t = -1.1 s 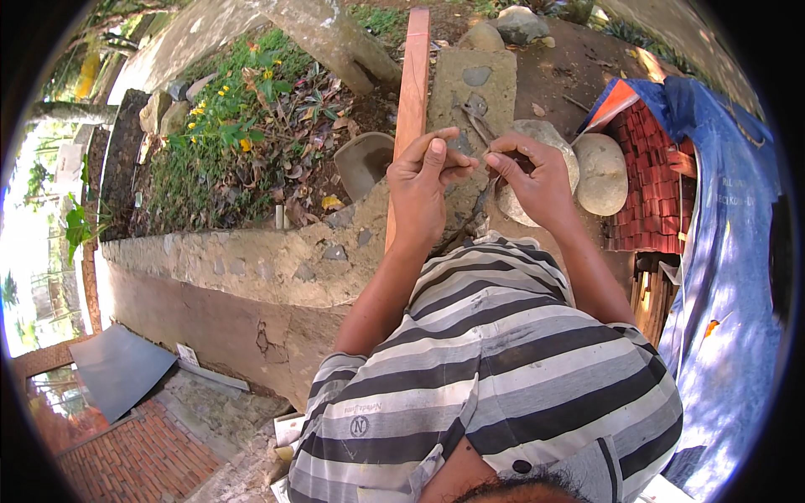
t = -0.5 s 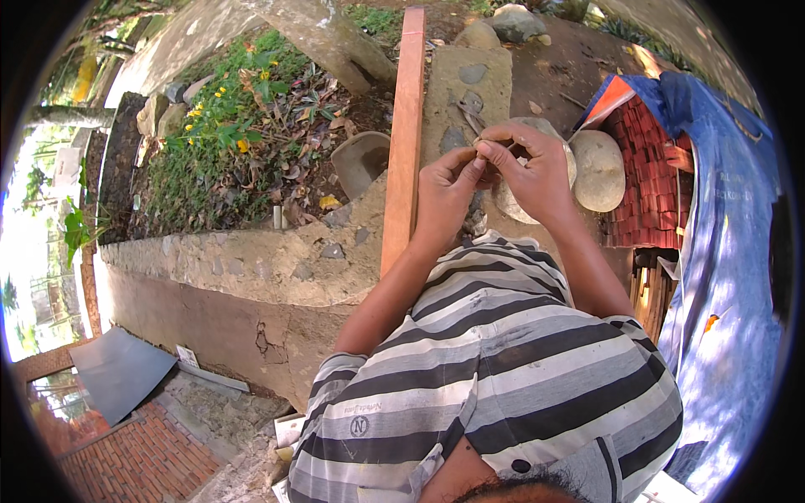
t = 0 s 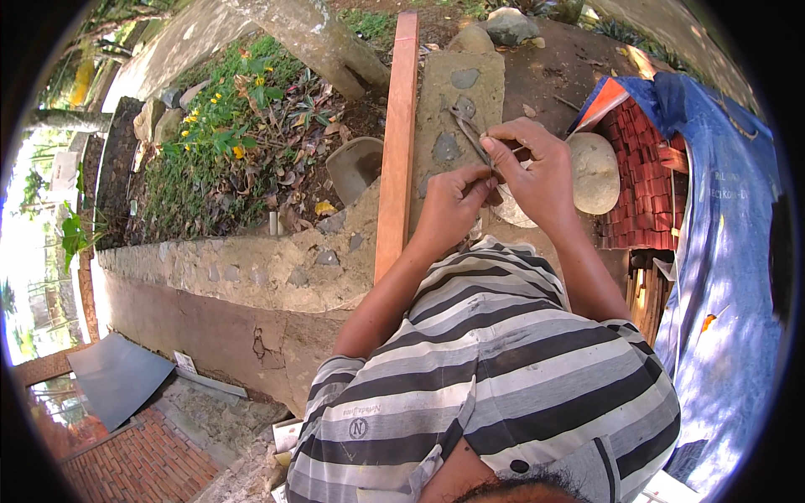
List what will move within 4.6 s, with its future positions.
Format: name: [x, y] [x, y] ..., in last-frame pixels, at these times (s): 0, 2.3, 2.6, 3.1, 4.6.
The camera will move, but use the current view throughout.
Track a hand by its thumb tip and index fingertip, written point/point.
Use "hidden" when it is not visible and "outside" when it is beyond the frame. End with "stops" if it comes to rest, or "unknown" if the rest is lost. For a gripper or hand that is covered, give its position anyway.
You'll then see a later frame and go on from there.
thin metal wire: [493, 174] [364, 178] [365, 172] [361, 167] [353, 216]
left hand: [490, 182]/[497, 181] [261, 177]/[261, 178] [233, 177]/[247, 170] [242, 175]/[250, 171] [190, 211]/[196, 210]
right hand: [489, 142]/[494, 136] [454, 226]/[455, 221] [445, 235]/[452, 215] [456, 194]/[457, 190] [522, 217]/[531, 220]

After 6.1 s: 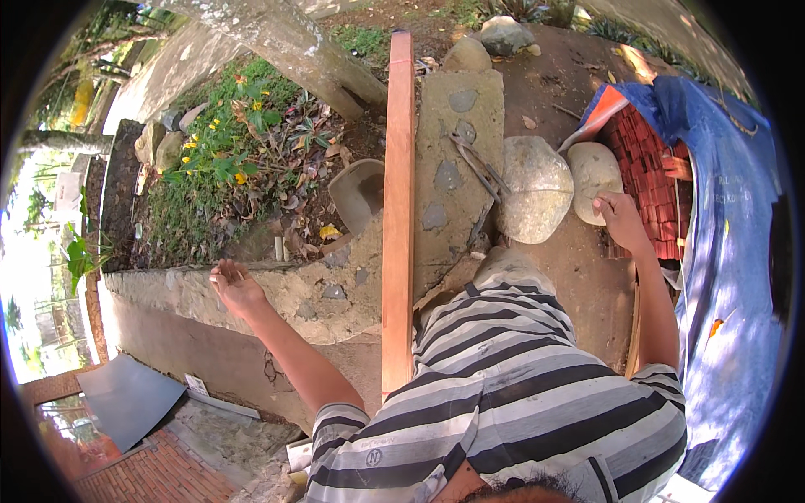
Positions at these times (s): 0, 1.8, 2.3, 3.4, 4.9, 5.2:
bundle of wooden planks tied with red string: [399, 189] [399, 189] [399, 189] [399, 189] [417, 242] [375, 239]
thin metal wire: [421, 207] [458, 89] [439, 84] [397, 109] [413, 307] [385, 321]
left hand: [211, 275]/[217, 269] [381, 141]/[388, 147] [342, 107]/[352, 105] [302, 114]/[312, 113] [404, 319]/[372, 309] [357, 299]/[326, 285]
right hand: [595, 200]/[602, 210] [516, 74]/[521, 86] [541, 95]/[544, 109] [574, 137]/[577, 145] [485, 186]/[476, 157] [488, 181]/[478, 154]

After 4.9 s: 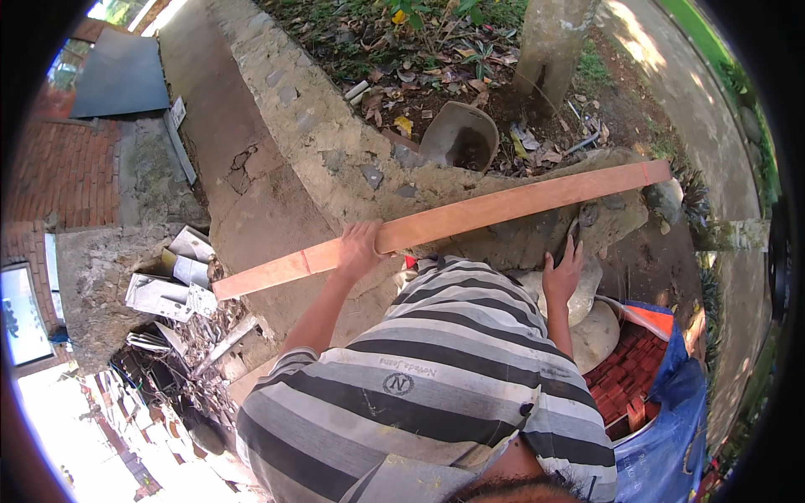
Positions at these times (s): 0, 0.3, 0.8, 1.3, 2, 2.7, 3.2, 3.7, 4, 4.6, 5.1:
bundle of wooden planks tied with red string: [459, 216] [430, 171] [434, 134] [440, 135] [343, 132] [285, 129] stops
thin metal wire: [409, 257] [380, 240] [377, 240] [375, 241] [295, 176] [296, 189] [286, 202] [285, 140] [294, 140] [304, 144] [302, 148]
left hand: [391, 256]/[382, 221] [381, 200]/[375, 163] [386, 154]/[383, 118] [351, 219]/[330, 211] [282, 178]/[294, 176] [300, 187]/[303, 181] [286, 189]/[295, 184] [285, 184]/[291, 182] [289, 183]/[293, 182] [289, 196]/[293, 196] [288, 200]/[292, 199]
right hand: [551, 256]/[573, 235] [557, 257]/[576, 236] [560, 259]/[577, 241] [559, 232]/[573, 213] [323, 140]/[315, 123] [287, 179]/[290, 177] [274, 209]/[274, 207] [277, 112]/[283, 106] [296, 105]/[303, 97] [313, 90]/[318, 91] [306, 99]/[316, 100]

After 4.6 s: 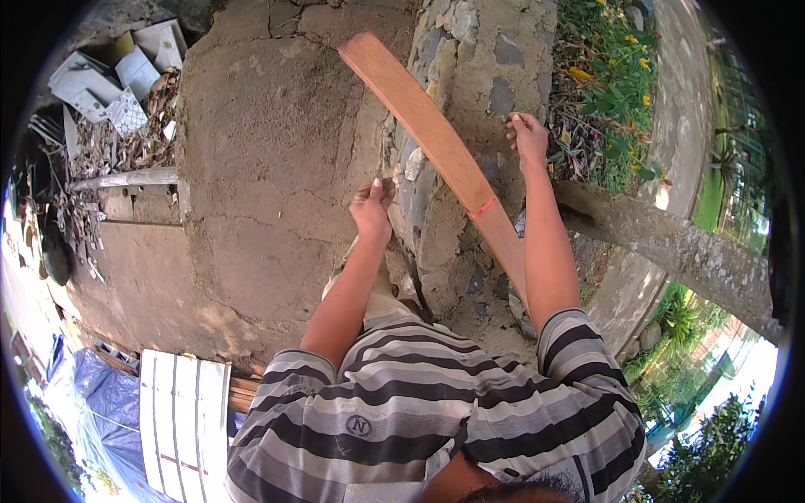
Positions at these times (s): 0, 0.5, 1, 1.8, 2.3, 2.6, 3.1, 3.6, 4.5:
thin metal wire: [447, 151] [439, 148] [438, 163] [459, 121] [545, 173] [542, 115] hidden hidden [527, 85]
left hand: [376, 180]/[379, 181] [369, 179]/[372, 181] [346, 180]/[350, 180] [322, 201]/[326, 201] [313, 194]/[321, 193] [312, 194]/[320, 193] [313, 204]/[325, 199] [312, 205]/[325, 199] [279, 196]/[289, 196]
right hand: [514, 117]/[512, 119] [496, 108]/[500, 123] [512, 142]/[514, 152] [459, 116]/[464, 127] [547, 169]/[539, 178] [542, 112]/[542, 117] [532, 78]/[535, 87] [508, 51]/[518, 61] [541, 75]/[532, 78]

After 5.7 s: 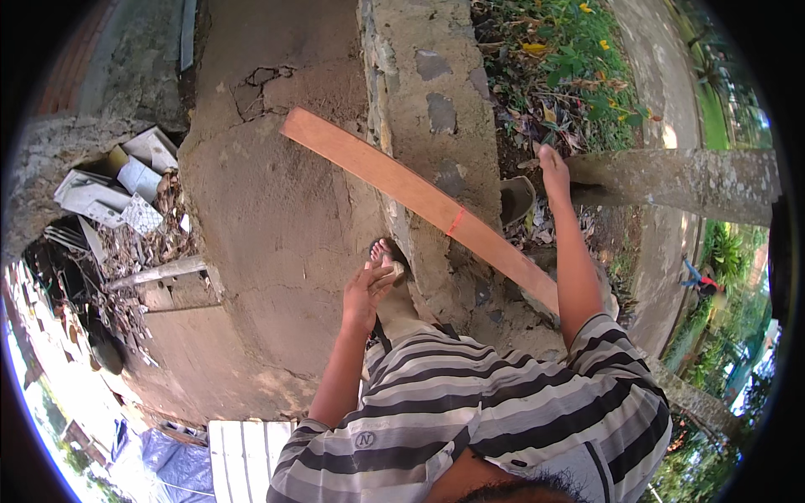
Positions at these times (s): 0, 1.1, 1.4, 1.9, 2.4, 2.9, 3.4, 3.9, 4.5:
bundle of wooden planks tied with red string: [493, 248] [525, 272] [527, 280] [538, 270] [576, 311] stops
left hand: [366, 265]/[378, 263] [365, 132]/[365, 141] [376, 125]/[368, 139] [405, 176]/[384, 154] [473, 332]/[491, 316] [499, 393]/[514, 388] [512, 434]/[525, 432] [512, 449]/[521, 446] [507, 422]/[519, 419]
right hand: [541, 148]/[544, 147] [504, 277]/[512, 254] [504, 276]/[519, 252] [463, 373]/[477, 367] [372, 407]/[367, 405] [371, 390]/[370, 388] [443, 434]/[442, 432] [456, 444]/[455, 442] [494, 448]/[491, 435]

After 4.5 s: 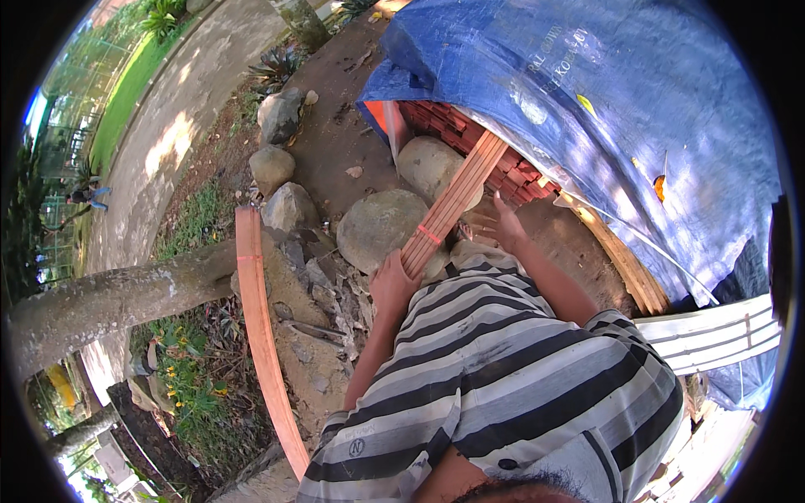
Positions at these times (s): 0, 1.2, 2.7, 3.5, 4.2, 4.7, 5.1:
bundle of wooden planks tied with red string: [488, 148] [438, 385] [345, 455] [321, 443] [323, 394] [312, 375] [294, 363]
left hand: [419, 273]/[400, 256] [395, 494]/[374, 492] outside outside/[337, 496] [334, 492]/[339, 482] [326, 477]/[322, 489] [360, 363]/[328, 356]
right hand: [494, 193]/[482, 199] [444, 358]/[438, 349] [329, 455]/[337, 441] [319, 438]/[327, 422] [378, 405]/[382, 395] [332, 334]/[321, 311] [328, 337]/[318, 316]

